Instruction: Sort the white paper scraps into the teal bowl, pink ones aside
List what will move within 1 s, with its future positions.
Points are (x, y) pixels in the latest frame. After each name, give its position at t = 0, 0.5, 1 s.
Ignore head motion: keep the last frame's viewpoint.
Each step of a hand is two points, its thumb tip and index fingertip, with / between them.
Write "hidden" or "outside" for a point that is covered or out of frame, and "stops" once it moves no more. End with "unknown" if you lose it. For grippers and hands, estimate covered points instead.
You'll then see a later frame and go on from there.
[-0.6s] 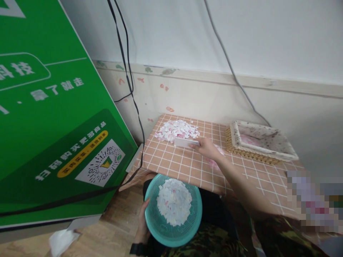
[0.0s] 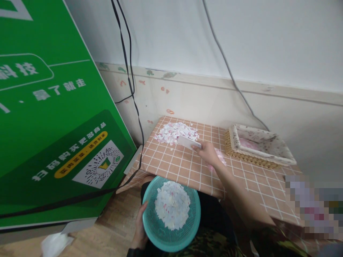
white flat scraper card: (189, 143) (194, 149) (185, 144)
right hand: (193, 145)/(196, 150) (196, 152)/(197, 157) (190, 147)/(191, 151)

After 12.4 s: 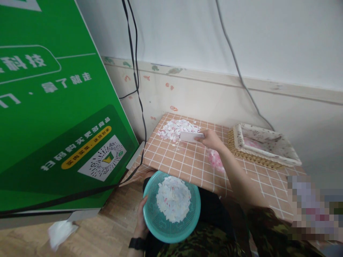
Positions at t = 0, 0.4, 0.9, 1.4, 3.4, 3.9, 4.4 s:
white flat scraper card: (191, 137) (193, 134) (193, 139) (195, 144) (185, 148) (188, 148) (164, 162)
right hand: (197, 139)/(198, 140) (199, 136)/(200, 138) (198, 141)/(201, 145) (198, 148)/(198, 153) (191, 149)/(189, 149) (193, 149)/(194, 151) (172, 174)/(165, 163)

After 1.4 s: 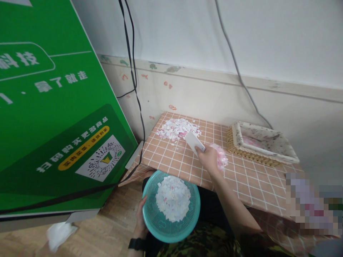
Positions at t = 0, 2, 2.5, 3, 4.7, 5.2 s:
white flat scraper card: (195, 143) (184, 147) (187, 147) (163, 162) (208, 156) (203, 144)
right hand: (197, 148)/(198, 152) (190, 148)/(189, 148) (192, 148)/(193, 150) (171, 174)/(164, 163) (213, 161)/(211, 166) (206, 146)/(206, 149)

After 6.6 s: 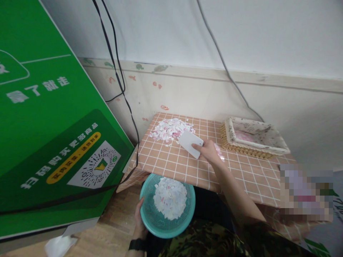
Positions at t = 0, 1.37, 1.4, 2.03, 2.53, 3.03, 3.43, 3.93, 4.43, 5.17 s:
white flat scraper card: (190, 143) (190, 143) (189, 143) (188, 143) (182, 147) (179, 145) (179, 142) (179, 144) (176, 145) (186, 144)
right hand: (194, 145)/(194, 147) (194, 146)/(196, 151) (194, 146)/(195, 151) (193, 148)/(193, 152) (187, 150)/(190, 156) (184, 148)/(186, 153) (183, 144)/(186, 148) (185, 146)/(187, 149) (182, 150)/(179, 152) (193, 149)/(188, 145)

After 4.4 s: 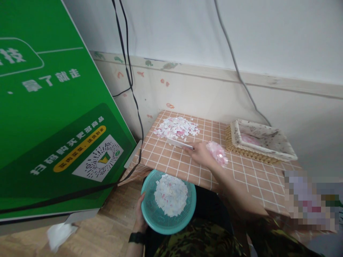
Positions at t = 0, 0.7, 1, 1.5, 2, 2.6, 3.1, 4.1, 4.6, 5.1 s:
white flat scraper card: (181, 143) (190, 143) (187, 149) (188, 142) (181, 149) (180, 152) (192, 153) (185, 129) (183, 123) (185, 125)
right hand: (186, 148)/(184, 150) (197, 149)/(193, 145) (194, 153)/(189, 149) (193, 146)/(191, 146) (187, 152)/(183, 152) (185, 158)/(183, 160) (197, 160)/(194, 162) (192, 130)/(191, 132) (191, 124)/(192, 125) (194, 125)/(195, 125)

